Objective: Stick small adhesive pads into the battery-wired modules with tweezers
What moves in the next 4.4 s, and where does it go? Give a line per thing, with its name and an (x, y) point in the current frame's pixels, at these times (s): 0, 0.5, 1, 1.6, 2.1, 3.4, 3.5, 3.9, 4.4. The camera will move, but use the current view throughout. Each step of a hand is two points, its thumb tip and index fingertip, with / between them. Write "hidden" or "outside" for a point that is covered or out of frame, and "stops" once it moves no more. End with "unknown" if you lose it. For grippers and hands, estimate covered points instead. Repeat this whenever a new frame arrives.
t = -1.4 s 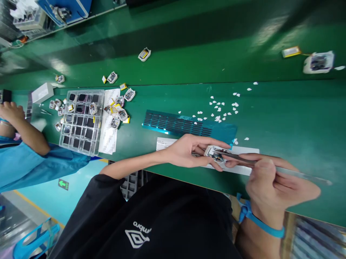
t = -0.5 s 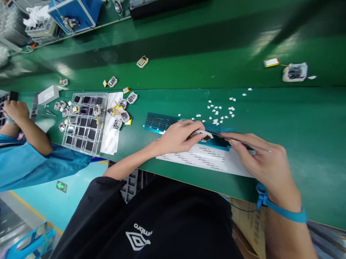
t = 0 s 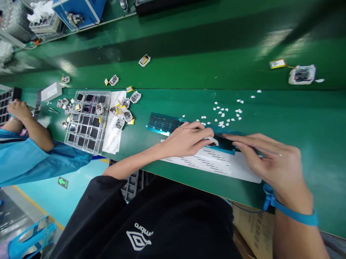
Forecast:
metal tweezers: (250, 145) (267, 122) (252, 123) (202, 129) (200, 129) (235, 139) (238, 138) (249, 135) (271, 128)
white module with wired battery: (211, 141) (215, 152) (184, 119) (172, 109) (176, 111) (208, 110) (193, 95) (162, 66) (162, 66)
white module with wired battery: (302, 75) (302, 75) (302, 75) (302, 75) (302, 75) (302, 75) (302, 75) (302, 75) (260, 69)
left hand: (213, 141)/(209, 141) (216, 144)/(220, 145) (196, 115)/(202, 120) (192, 111)/(182, 117) (195, 112)/(183, 119) (200, 113)/(190, 108) unknown
right hand: (235, 143)/(223, 138) (251, 119)/(246, 106) (244, 123)/(240, 115) (219, 136)/(204, 130) (218, 138)/(203, 131) (225, 132)/(229, 124) (226, 132)/(232, 124) (233, 129)/(234, 117) (258, 126)/(235, 125)

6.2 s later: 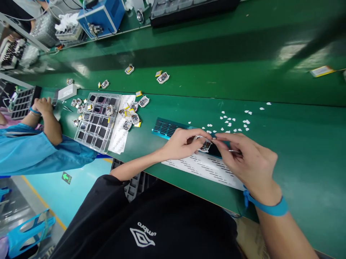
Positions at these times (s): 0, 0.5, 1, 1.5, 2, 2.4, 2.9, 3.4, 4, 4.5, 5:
metal tweezers: (231, 150) (228, 160) (226, 163) (226, 158) (216, 162) (211, 162) (234, 138) (243, 140) (302, 203) (295, 203) (320, 201)
white module with wired battery: (204, 145) (204, 147) (203, 147) (202, 143) (202, 144) (202, 144) (206, 147) (213, 148) (217, 163) (218, 163) (220, 167)
left hand: (205, 138)/(211, 142) (209, 141)/(212, 146) (207, 141)/(211, 146) (205, 141)/(206, 138) (206, 141)/(204, 140) (206, 143)/(203, 142) (208, 148)/(208, 145) (215, 151)/(213, 146) (211, 170)/(215, 175) (211, 172)/(217, 177) (219, 168)/(230, 170)
right hand: (215, 142)/(211, 137) (219, 141)/(210, 137) (218, 144)/(210, 139) (218, 144)/(212, 133) (215, 151)/(203, 143) (214, 147)/(203, 144) (210, 142)/(207, 147) (222, 140)/(221, 148) (276, 189)/(270, 199) (271, 189)/(265, 196) (292, 184)/(282, 185)

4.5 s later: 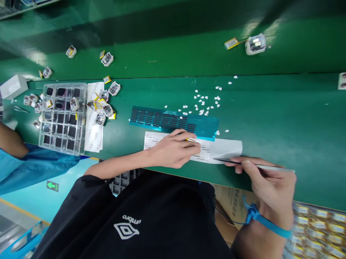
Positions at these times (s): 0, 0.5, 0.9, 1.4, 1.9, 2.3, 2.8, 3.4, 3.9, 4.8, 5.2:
metal tweezers: (255, 165) (273, 161) (237, 142) (233, 140) (232, 142) (227, 144) (223, 126) (226, 133) (235, 130) (207, 142) (194, 141)
white module with wired battery: (194, 143) (194, 148) (188, 140) (187, 139) (187, 139) (187, 139) (167, 111) (187, 137) (186, 139) (160, 100) (154, 103)
left hand: (190, 152)/(195, 155) (195, 148)/(205, 147) (199, 148)/(206, 134) (198, 148)/(205, 134) (199, 148)/(205, 134) (196, 141)/(203, 135) (172, 112)/(180, 104) (184, 135)/(189, 131) (183, 136)/(190, 136) (168, 102)/(167, 109) (166, 105)/(156, 109)
right hand: (237, 158)/(234, 164) (253, 151)/(245, 153) (217, 133)/(211, 138) (214, 133)/(208, 136) (212, 135)/(206, 138) (210, 137)/(204, 138) (208, 126)/(199, 125) (208, 132)/(200, 130) (220, 119)/(208, 108) (198, 128)/(188, 124) (191, 131)/(177, 125)

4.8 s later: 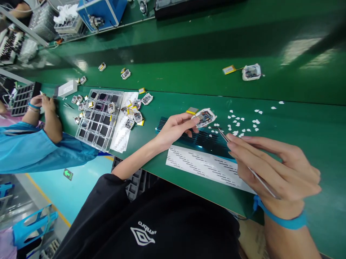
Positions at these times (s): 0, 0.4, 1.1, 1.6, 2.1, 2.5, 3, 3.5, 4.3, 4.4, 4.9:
metal tweezers: (249, 167) (231, 163) (228, 164) (228, 163) (234, 163) (251, 161) (260, 159) (255, 158) (252, 152) (250, 152) (239, 158)
white module with wired battery: (204, 117) (195, 118) (197, 125) (200, 124) (204, 125) (210, 127) (183, 75) (171, 77) stops
white module with wired battery: (251, 72) (251, 72) (251, 72) (251, 72) (251, 72) (251, 72) (251, 72) (224, 72) (232, 145) (226, 145) (218, 143)
left hand: (204, 118)/(200, 124) (199, 120)/(188, 122) (203, 127)/(191, 129) (207, 126)/(197, 127) (209, 127)/(209, 118) (214, 133)/(208, 121) (176, 82)/(177, 76) (217, 77)/(219, 71) (231, 141)/(227, 135) (229, 141)/(225, 136) (221, 138)/(225, 136)
right hand: (235, 150)/(232, 145) (224, 151)/(216, 143) (220, 151)/(212, 143) (220, 153)/(213, 142) (225, 149)/(221, 141) (232, 147)/(238, 138) (241, 143)/(254, 137) (238, 144)/(245, 138) (231, 143)/(235, 135) (226, 144)/(229, 138) (224, 142)/(222, 140)

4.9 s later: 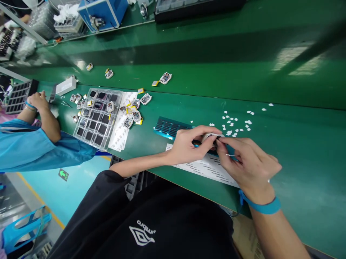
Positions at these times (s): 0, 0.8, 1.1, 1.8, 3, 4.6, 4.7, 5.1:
metal tweezers: (232, 155) (239, 148) (235, 147) (229, 141) (221, 153) (275, 145) (280, 154) (294, 184)
white module with wired battery: (213, 140) (212, 143) (212, 145) (207, 141) (210, 143) (227, 157) (224, 171) (219, 169)
left hand: (216, 137)/(220, 135) (221, 145)/(225, 142) (223, 142)/(220, 143) (214, 138)/(217, 141) (215, 143)/(212, 139) (229, 161)/(229, 154) (231, 175)/(232, 173) (217, 168)/(223, 169)
right hand: (219, 140)/(217, 139) (222, 140)/(223, 141) (226, 139)/(221, 139) (229, 137)/(222, 130) (227, 141)/(217, 136) (245, 142)/(232, 149) unknown

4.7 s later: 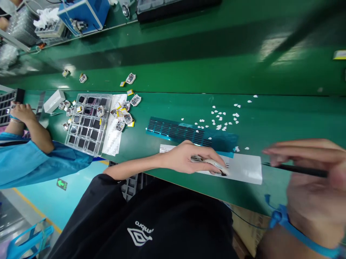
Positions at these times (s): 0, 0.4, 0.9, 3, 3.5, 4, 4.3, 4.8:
metal tweezers: (264, 145) (281, 172) (273, 174) hidden (270, 168) (248, 157) (241, 162) (280, 153)
white module with wired battery: (215, 166) (212, 164) (211, 166) (218, 155) (212, 155) (205, 144) (202, 149) (198, 121)
left hand: (222, 170)/(223, 168) (210, 164)/(216, 164) (210, 166)/(215, 166) (218, 166)/(230, 147) (209, 152)/(223, 152) (204, 143)/(206, 144) (202, 150)/(203, 150) (201, 125)/(210, 124)

